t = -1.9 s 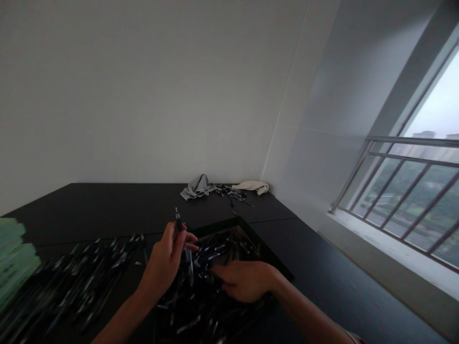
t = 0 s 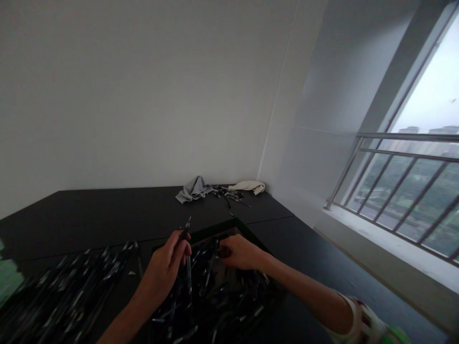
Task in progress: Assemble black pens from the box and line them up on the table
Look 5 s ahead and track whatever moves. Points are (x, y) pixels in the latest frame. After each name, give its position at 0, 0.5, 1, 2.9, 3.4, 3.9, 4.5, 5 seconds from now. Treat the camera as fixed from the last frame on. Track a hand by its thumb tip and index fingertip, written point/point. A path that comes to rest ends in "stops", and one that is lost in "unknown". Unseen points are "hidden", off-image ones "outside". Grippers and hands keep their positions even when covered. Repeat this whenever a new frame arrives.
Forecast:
black pen barrel with refill: (184, 234) (200, 245) (184, 234) (180, 231) (184, 231) (185, 236) (203, 252) (202, 253)
left hand: (186, 241)/(190, 242) (199, 252)/(203, 256) (186, 241)/(188, 248) (183, 235)/(185, 240) (185, 236)/(189, 238) (187, 240)/(192, 239) (199, 259)/(204, 254) (198, 261)/(204, 254)
right hand: (224, 264)/(222, 261) (232, 241)/(229, 238) (240, 268)/(233, 268) unknown

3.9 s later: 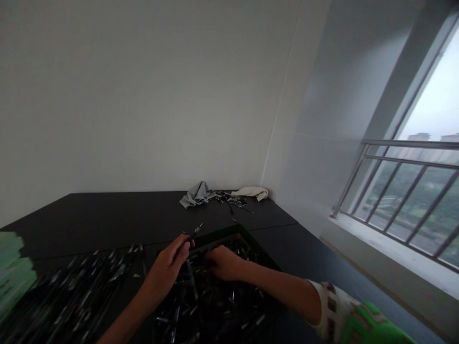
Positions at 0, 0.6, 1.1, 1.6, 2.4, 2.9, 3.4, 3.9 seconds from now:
black pen barrel with refill: (189, 240) (206, 256) (206, 258) (204, 253) (201, 253) (204, 257) (204, 254) (184, 240)
silver pen tip cone: hidden (227, 253) (219, 254) (214, 248) (214, 245) (214, 252) (199, 236) (186, 224)
left hand: (191, 243)/(195, 243) (202, 263)/(207, 258) (201, 265)/(207, 258) (201, 261)/(207, 255) (201, 257)/(209, 258) (199, 261)/(206, 258) (198, 261)/(204, 257) (190, 244)/(189, 250)

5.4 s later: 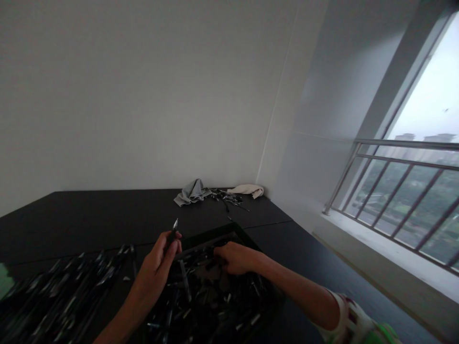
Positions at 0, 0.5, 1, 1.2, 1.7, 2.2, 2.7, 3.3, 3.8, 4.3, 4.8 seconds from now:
right hand: (224, 267)/(216, 263) (208, 266)/(199, 260) (213, 263)/(210, 260) (216, 262)/(215, 260) (223, 282)/(216, 279) (210, 271)/(205, 267) (217, 266)/(213, 265) unknown

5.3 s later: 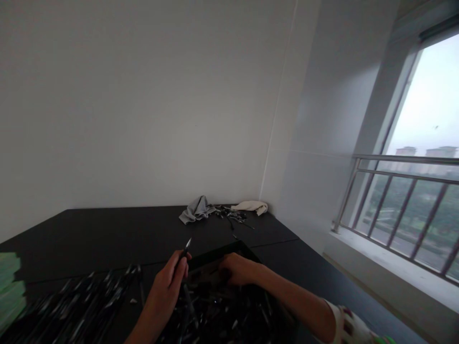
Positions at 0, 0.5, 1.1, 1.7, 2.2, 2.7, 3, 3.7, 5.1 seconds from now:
right hand: (227, 286)/(223, 279) (236, 287)/(228, 286) (238, 276)/(232, 277) (232, 267)/(233, 261) (238, 260)/(238, 252) (239, 296)/(228, 287) (243, 327)/(220, 314) (246, 274)/(245, 268) (244, 260)/(236, 258)

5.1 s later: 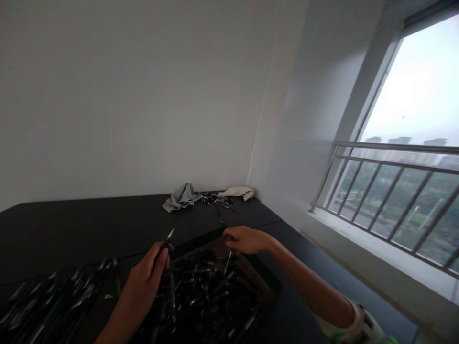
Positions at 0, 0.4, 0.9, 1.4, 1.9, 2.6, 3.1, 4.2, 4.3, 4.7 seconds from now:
right hand: (229, 245)/(221, 243) (252, 269)/(246, 274) (244, 253)/(238, 252) (231, 281)/(232, 275) (218, 279)/(214, 284) (232, 285)/(232, 264) (204, 299)/(200, 288) unknown

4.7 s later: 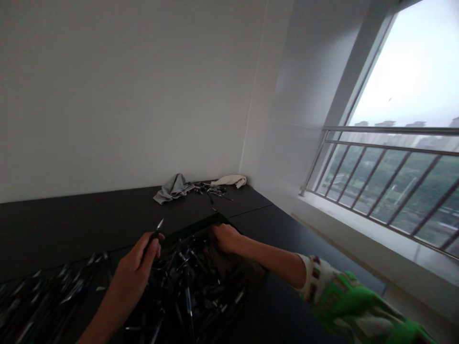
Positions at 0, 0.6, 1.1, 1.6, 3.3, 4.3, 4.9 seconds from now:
black pen barrel with refill: (154, 236) (143, 235) (146, 235) (151, 234) stops
silver pen tip cone: (160, 225) (144, 223) (148, 223) (153, 222) stops
left hand: (160, 240)/(162, 242) (150, 237)/(151, 234) (154, 237)/(154, 235) (159, 236)/(158, 235) stops
right hand: (213, 243)/(214, 235) (214, 244)/(215, 236) (220, 242)/(223, 239) (234, 244)/(229, 247) (242, 259)/(235, 266) (220, 245)/(211, 246) (210, 278)/(186, 280)

